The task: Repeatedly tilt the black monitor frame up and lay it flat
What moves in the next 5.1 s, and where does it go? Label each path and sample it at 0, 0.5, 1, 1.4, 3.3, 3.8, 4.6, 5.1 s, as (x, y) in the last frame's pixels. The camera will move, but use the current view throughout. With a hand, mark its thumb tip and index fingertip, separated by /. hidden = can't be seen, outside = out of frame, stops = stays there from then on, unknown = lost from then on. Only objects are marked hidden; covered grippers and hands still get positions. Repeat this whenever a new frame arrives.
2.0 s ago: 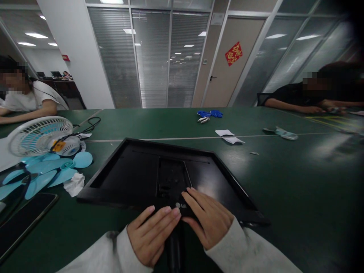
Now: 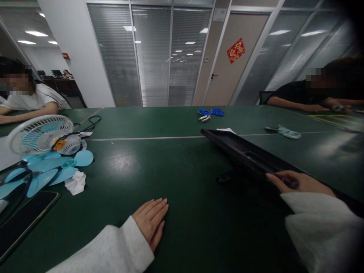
black LG monitor bezel frame: (267, 173) (276, 164) (273, 171) (272, 171) hidden (254, 164) (217, 171) (182, 184)
black monitor back casing with stand: (259, 161) (259, 163) (259, 163) (259, 163) hidden (257, 159) (221, 164) (176, 177)
left hand: (161, 221)/(171, 206) (161, 221)/(170, 207) (161, 221)/(171, 206) (162, 222)/(171, 207) (162, 221)/(172, 207) (163, 222)/(172, 207) (162, 221)/(175, 209) (166, 243)/(181, 226)
right hand: (268, 176)/(276, 177) (278, 172)/(290, 175) (280, 174)/(287, 178) (256, 181)/(265, 168) unknown

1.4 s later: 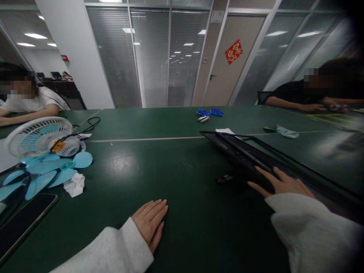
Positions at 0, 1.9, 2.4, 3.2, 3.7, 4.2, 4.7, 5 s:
black LG monitor bezel frame: (270, 170) hidden (252, 163) (215, 171) (181, 184) (174, 195) stops
black monitor back casing with stand: (259, 162) hidden (255, 159) (220, 164) (175, 177) (166, 184) stops
left hand: (161, 222)/(170, 207) (161, 222)/(171, 207) (162, 222)/(171, 208) (160, 221)/(173, 210) (164, 244)/(180, 226) (175, 252)/(183, 246) (172, 245)/(182, 235) (172, 240)/(182, 229)

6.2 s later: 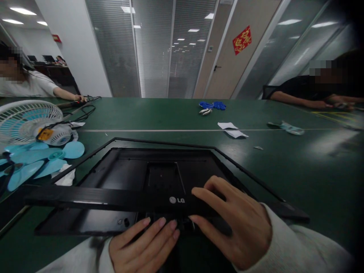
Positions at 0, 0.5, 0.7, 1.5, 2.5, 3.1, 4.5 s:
black LG monitor bezel frame: (175, 200) (173, 209) (170, 209) (167, 211) (167, 203) (168, 200) (166, 215)
left hand: (161, 256)/(176, 236) (162, 251)/(176, 236) (162, 252)/(176, 237) (160, 258)/(174, 240) (159, 245)/(172, 242) (159, 250)/(173, 243) (149, 241)/(164, 219)
right hand: (198, 211)/(194, 192) (195, 221)/(190, 202) (193, 222)/(188, 201) (189, 224)/(184, 202) (192, 216)/(185, 193) (191, 214)/(186, 192) (173, 234)/(164, 204)

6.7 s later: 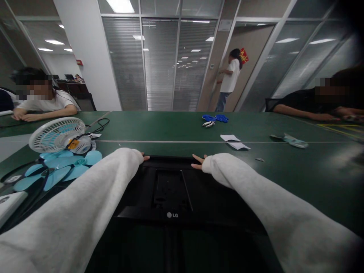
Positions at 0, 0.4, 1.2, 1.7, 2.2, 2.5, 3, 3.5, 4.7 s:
left hand: (145, 155)/(143, 151) (162, 165)/(159, 155) (168, 168)/(168, 158) (170, 168)/(168, 157) (171, 163)/(169, 156) (198, 206)/(194, 190) (183, 235)/(191, 218) (179, 231)/(190, 218) (180, 228)/(190, 218)
right hand: (197, 162)/(198, 157) (176, 168)/(179, 157) (171, 171)/(169, 160) (171, 170)/(170, 160) (175, 166)/(175, 160) (194, 217)/(185, 186) (193, 222)/(188, 201) (195, 216)/(187, 203) (197, 216)/(187, 203)

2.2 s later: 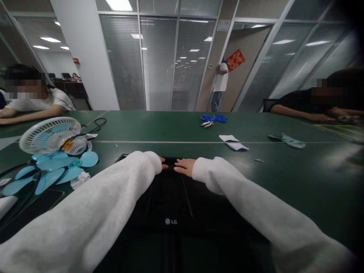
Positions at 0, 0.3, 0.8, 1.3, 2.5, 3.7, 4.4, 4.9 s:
left hand: (169, 166)/(167, 159) (199, 219)/(195, 199) (183, 253)/(191, 231) (177, 248)/(189, 231) (178, 242)/(190, 230) stops
right hand: (174, 170)/(174, 163) (195, 232)/(184, 195) (194, 236)/(188, 213) (196, 228)/(186, 213) stops

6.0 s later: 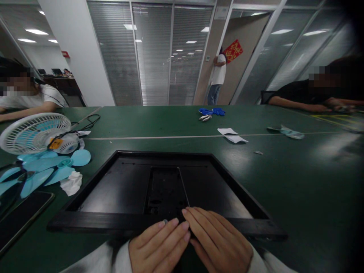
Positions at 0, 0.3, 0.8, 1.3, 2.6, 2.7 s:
black LG monitor bezel frame: (167, 218) (167, 218) (167, 218) (167, 218) (257, 167) (259, 168)
black monitor back casing with stand: (166, 188) (166, 188) (166, 188) (166, 188) (258, 158) (260, 160)
left hand: (175, 255)/(189, 238) (175, 254)/(189, 237) (175, 259)/(189, 238) (177, 260)/(191, 241) (171, 240)/(181, 221) (171, 240)/(181, 221)
right hand: (197, 236)/(185, 216) (197, 236)/(185, 217) (197, 236)/(184, 217) (197, 235)/(190, 212) (255, 172)/(271, 178) (257, 172)/(273, 179)

